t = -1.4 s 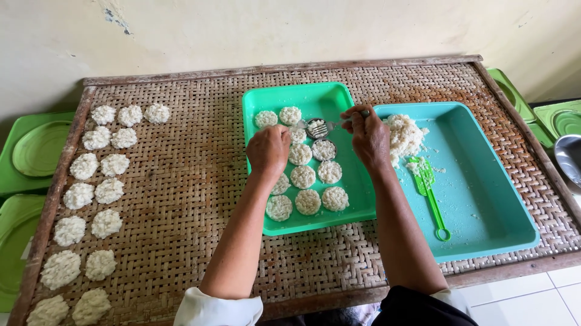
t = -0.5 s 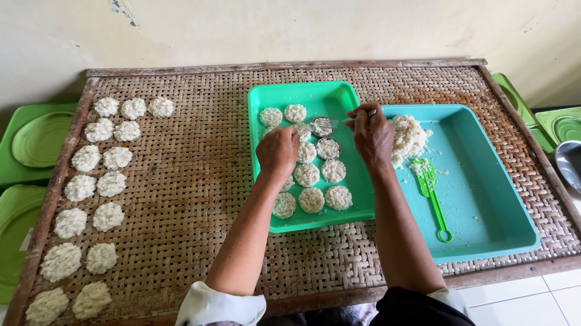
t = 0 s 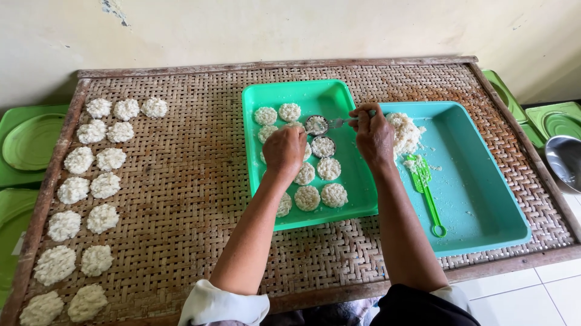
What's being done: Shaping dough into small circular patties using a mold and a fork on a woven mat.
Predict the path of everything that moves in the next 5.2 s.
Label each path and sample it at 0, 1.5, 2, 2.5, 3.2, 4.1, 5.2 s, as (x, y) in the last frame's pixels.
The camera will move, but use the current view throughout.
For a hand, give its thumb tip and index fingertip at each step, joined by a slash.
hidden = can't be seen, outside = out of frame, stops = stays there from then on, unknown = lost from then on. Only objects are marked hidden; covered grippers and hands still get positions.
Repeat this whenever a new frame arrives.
large metal fork: (352, 120) (343, 123) (472, 177) (459, 160) (471, 147) (356, 145) (339, 118)
small metal fork: (307, 132) (298, 131) (304, 143) (306, 150) (301, 147) (302, 154) (302, 126)
left hand: (303, 136)/(302, 137) (293, 136)/(293, 136) (308, 147)/(307, 143) (311, 154)/(310, 149) (297, 154)/(298, 151) (298, 162)/(296, 159) (296, 132)/(297, 131)
right hand: (362, 113)/(354, 114) (359, 118)/(352, 119) (502, 177)/(493, 174) (491, 160)/(480, 156) (511, 155)/(502, 153) (376, 143)/(366, 143) (348, 117)/(342, 117)

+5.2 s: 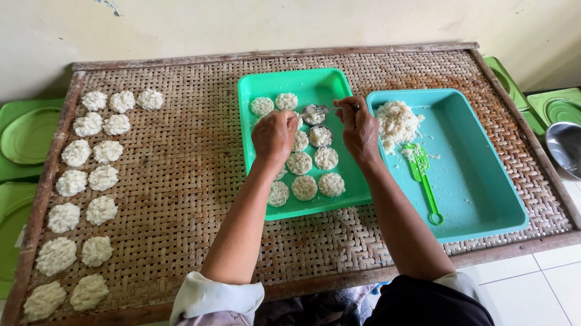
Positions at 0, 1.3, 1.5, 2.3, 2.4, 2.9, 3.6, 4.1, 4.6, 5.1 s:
large metal fork: (336, 107) (345, 107) (340, 99) (335, 107) (337, 111) (350, 114) (340, 117) (350, 121) (343, 116) (342, 114)
small metal fork: (299, 116) (288, 118) (288, 116) (288, 117) (289, 116) (291, 121) (289, 129) (289, 134) (286, 124) (291, 127)
left hand: (293, 121)/(294, 121) (284, 125)/(284, 123) (286, 125)/(287, 122) (287, 124)/(286, 123) (287, 123)/(286, 122) (286, 126)/(288, 126) (287, 132)/(288, 136) (284, 135)/(285, 143) (283, 129)/(286, 130) (286, 131)/(288, 133)
right hand: (345, 106)/(339, 106) (363, 102)/(357, 102) (354, 98)/(349, 99) (354, 102)/(347, 105) (355, 104)/(348, 108) (372, 104)/(364, 105) (361, 109)/(352, 110) (369, 111)/(359, 112) (362, 109)/(355, 110) (359, 109)/(352, 111)

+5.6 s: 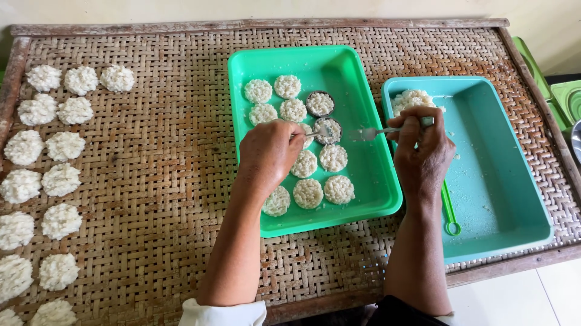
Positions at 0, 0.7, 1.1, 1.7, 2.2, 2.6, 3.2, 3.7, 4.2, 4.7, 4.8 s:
large metal fork: (389, 129) (378, 123) (364, 123) (374, 120) (369, 126) (367, 128) (361, 121) (356, 121) (359, 109) (266, 177) (257, 175)
small metal fork: (306, 135) (306, 134) (305, 129) (293, 126) (296, 128) (291, 126) (288, 126) (302, 126) (300, 127) (282, 153) (274, 153)
left hand: (302, 140)/(302, 144) (302, 139)/(300, 141) (301, 136)/(301, 134) (290, 133)/(290, 135) (292, 132)/(292, 136) (287, 131)/(290, 134) (282, 132)/(285, 132) (300, 133)/(300, 132) (297, 134)/(299, 132) (274, 167)/(277, 162) (267, 169)/(271, 161)
right hand: (415, 117)/(405, 118) (402, 117)/(393, 115) (385, 117)/(377, 117) (401, 115)/(391, 113) (396, 118)/(384, 118) (393, 118)/(381, 120) (379, 116)/(372, 117) (374, 118)/(367, 119) (370, 130)/(357, 129) (273, 210)/(264, 213) (262, 211)/(254, 215)

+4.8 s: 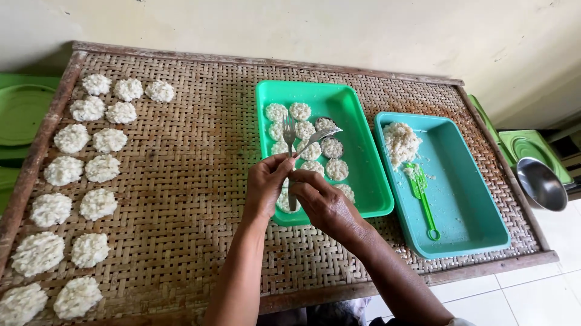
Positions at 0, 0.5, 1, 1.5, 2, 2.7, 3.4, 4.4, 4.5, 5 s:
large metal fork: (290, 163) (263, 156) (259, 153) (262, 153) (262, 152) (268, 150) (292, 159) stops
small metal fork: (302, 149) (275, 137) (271, 134) (272, 137) (274, 138) (279, 137) (305, 152) stops
metal ring mold: (325, 126) (325, 126) (327, 119) (331, 118) (337, 96) (324, 101) stops
green plastic spatula: (422, 197) (422, 197) (422, 197) (422, 197) (422, 197) (422, 197) (422, 197) (476, 184) (501, 172) (461, 177)
left hand: (297, 161)/(298, 156) (266, 155)/(268, 147) (263, 152)/(264, 145) (266, 153)/(267, 146) (266, 153)/(267, 146) (272, 150)/(273, 144) (294, 165)/(294, 159) stops
right hand: (296, 188)/(291, 191) (350, 128)/(348, 117) (321, 130)/(324, 106) (325, 121)/(329, 104) (345, 98)/(341, 91) (335, 101)/(335, 100) (443, 219)/(452, 215) (477, 201)/(475, 192) (491, 194)/(490, 183) (475, 195)/(470, 185)

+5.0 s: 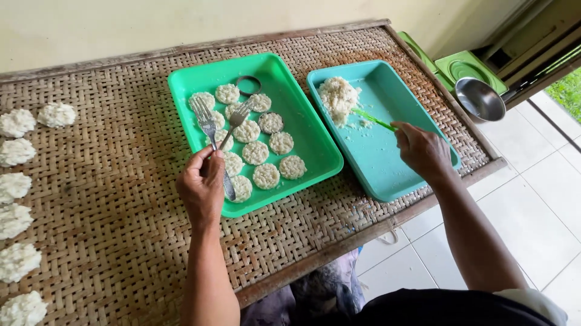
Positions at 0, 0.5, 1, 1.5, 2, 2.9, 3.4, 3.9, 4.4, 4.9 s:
large metal fork: (214, 148) (216, 147) (217, 149) (217, 149) (219, 148) (219, 148) (213, 148) (203, 147) stops
small metal fork: (227, 138) (228, 138) (227, 140) (227, 141) (230, 140) (229, 140) (222, 140) (213, 136) (208, 135) (208, 135)
green plastic spatula: (373, 119) (367, 122) (374, 121) (379, 124) (391, 123) (358, 134) (374, 122) (272, 71) (246, 83) (245, 80)
scoop of white rice dough: hidden hidden hidden hidden hidden (342, 118) (357, 101) (251, 57) (233, 81) (233, 79)
left hand: (218, 154)/(217, 149) (219, 155)/(218, 148) (219, 154)/(218, 148) (219, 155)/(218, 149) (220, 154)/(221, 149) (221, 154)/(221, 148) (217, 155)/(215, 148) (207, 153)/(205, 147) (201, 150)/(200, 145) (202, 151)/(200, 144)
right hand: (401, 132)/(396, 124) (382, 129)/(377, 123) (403, 132)/(396, 126) (394, 134)/(395, 126) (409, 132)/(403, 131) (380, 139)/(372, 134) (400, 130)/(389, 126) (300, 83)/(290, 72) (275, 95)/(264, 84) (275, 93)/(265, 81)

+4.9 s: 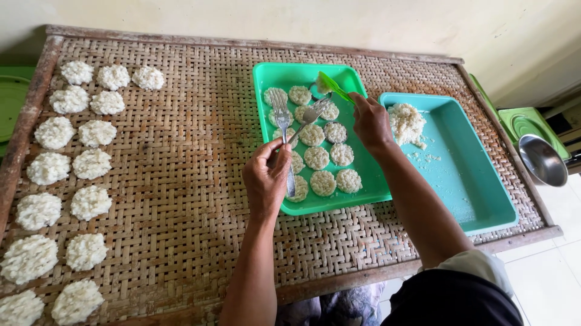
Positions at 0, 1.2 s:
green plastic spatula: (339, 90) (356, 86)
right hand: (355, 108)/(348, 94) (373, 101)/(365, 91)

